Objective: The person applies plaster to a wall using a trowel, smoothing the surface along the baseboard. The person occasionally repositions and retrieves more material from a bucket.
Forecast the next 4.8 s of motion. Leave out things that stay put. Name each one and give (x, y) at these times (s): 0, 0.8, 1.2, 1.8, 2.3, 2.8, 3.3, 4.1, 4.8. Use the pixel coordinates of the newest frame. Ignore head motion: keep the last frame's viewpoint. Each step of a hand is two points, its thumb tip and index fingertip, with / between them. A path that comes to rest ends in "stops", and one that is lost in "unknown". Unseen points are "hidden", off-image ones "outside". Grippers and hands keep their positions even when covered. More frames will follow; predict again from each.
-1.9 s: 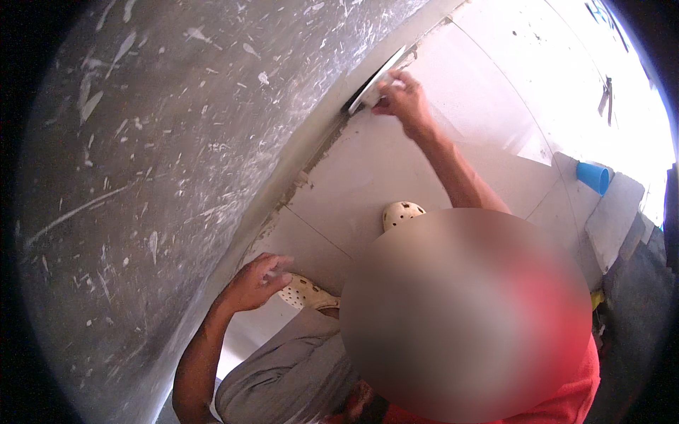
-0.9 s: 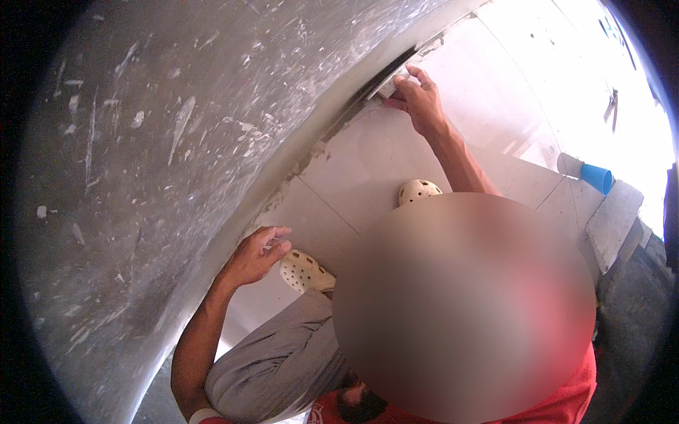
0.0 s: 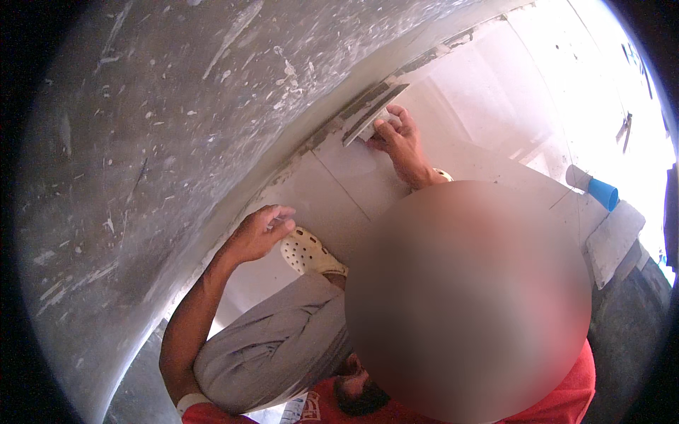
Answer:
steel plastering trowel: (375, 113) (438, 59) (424, 83) (352, 133) (353, 157) (470, 56) (455, 54) (470, 53) (400, 90)
right hand: (377, 120)/(384, 108) (440, 68)/(447, 58) (433, 87)/(431, 75) (360, 140)/(356, 125) (366, 161)/(360, 142) (483, 62)/(478, 52) (465, 57)/(456, 47) (479, 56)/(474, 48) (412, 94)/(408, 78)

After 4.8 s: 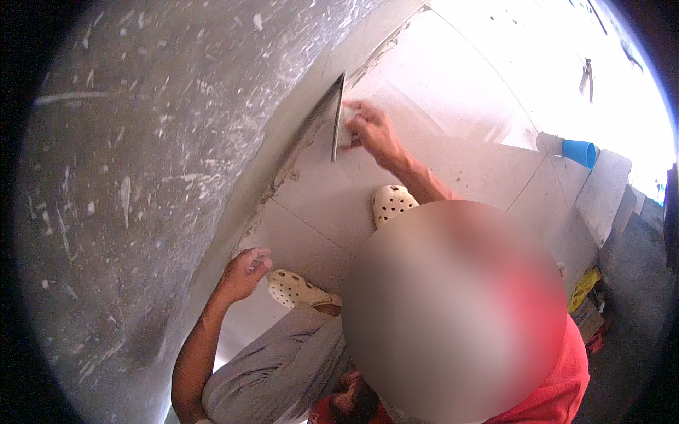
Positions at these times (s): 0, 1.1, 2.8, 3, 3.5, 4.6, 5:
steel plastering trowel: (338, 117) (385, 43) (417, 42) (434, 6) (420, 3) (412, 35) (429, 7)
left hand: (269, 263)/(265, 252) (349, 207)/(348, 156) unknown
right hand: (351, 117)/(344, 102) (392, 45)/(393, 37) (417, 55)/(413, 45) (440, 11)/(440, 1) (423, 13)/outside (411, 43)/(410, 31) (430, 13)/(432, 1)

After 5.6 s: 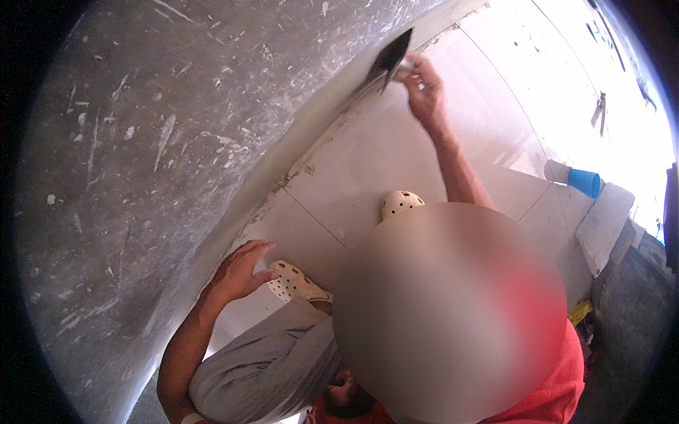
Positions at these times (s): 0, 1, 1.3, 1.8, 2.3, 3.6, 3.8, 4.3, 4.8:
steel plastering trowel: (396, 58) (392, 76) (386, 70) (461, 52) (442, 35) (284, 195) (354, 128) (485, 32) (469, 13)
right hand: (400, 72)/(402, 55) (399, 79)/(395, 74) (395, 71)/(392, 69) (461, 59)/(458, 46) (441, 40)/(446, 30) (304, 196)/(295, 179) (357, 144)/(356, 126) (486, 43)/(479, 37) (477, 18)/(470, 18)

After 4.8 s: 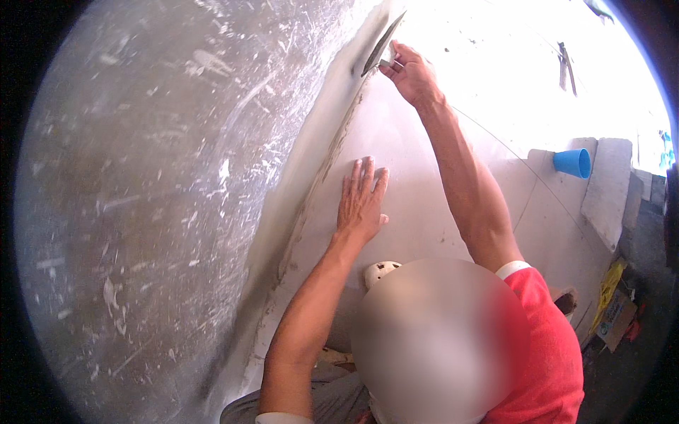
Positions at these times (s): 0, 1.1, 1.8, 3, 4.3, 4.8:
steel plastering trowel: (383, 43) (398, 18) (378, 87) (372, 53) (386, 65) (413, 11)
right hand: (392, 45)/(388, 47) (405, 16)/(414, 8) (382, 97)/(377, 82) (381, 62)/(382, 48) (395, 67)/(391, 52) (418, 12)/(418, 3)

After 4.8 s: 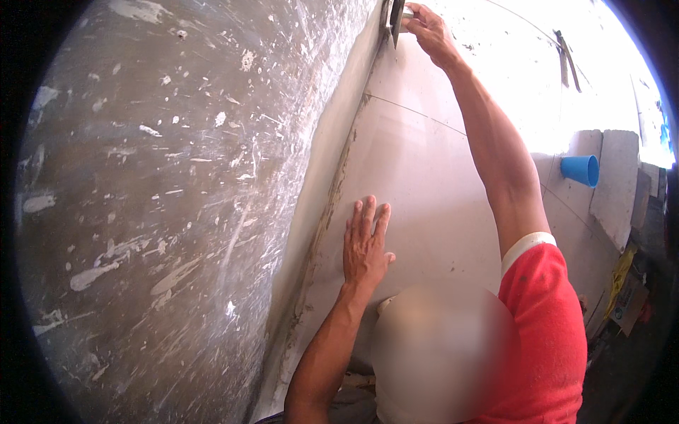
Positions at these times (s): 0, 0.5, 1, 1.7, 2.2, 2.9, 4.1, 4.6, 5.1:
steel plastering trowel: (397, 18) (374, 30) (403, 8) (397, 49) (398, 15) (369, 120) (377, 35) (398, 55) (385, 67)
right hand: (403, 20)/(401, 7) (384, 39)/(384, 25) (406, 10)/outside (402, 58)/(397, 42) (403, 17)/(402, 3) (381, 117)/(372, 98) (391, 23)/(395, 19) (407, 47)/(400, 40) (393, 65)/(387, 56)

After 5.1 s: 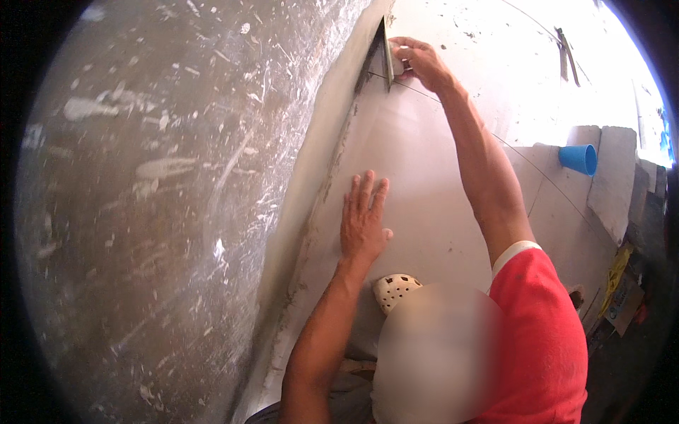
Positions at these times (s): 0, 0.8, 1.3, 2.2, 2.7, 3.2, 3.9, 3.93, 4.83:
steel plastering trowel: (387, 54) (396, 48) (381, 36) (396, 32) (376, 47) (407, 21) (382, 29) (379, 33) (387, 64)
right hand: (394, 52)/(389, 44) (405, 48)/(403, 39) (391, 30)/(389, 22) (404, 30)/(402, 24) (387, 45)/(381, 35) (413, 23)/(412, 12) (391, 32)/(387, 18) (388, 40)/(385, 26) (389, 72)/(386, 55)

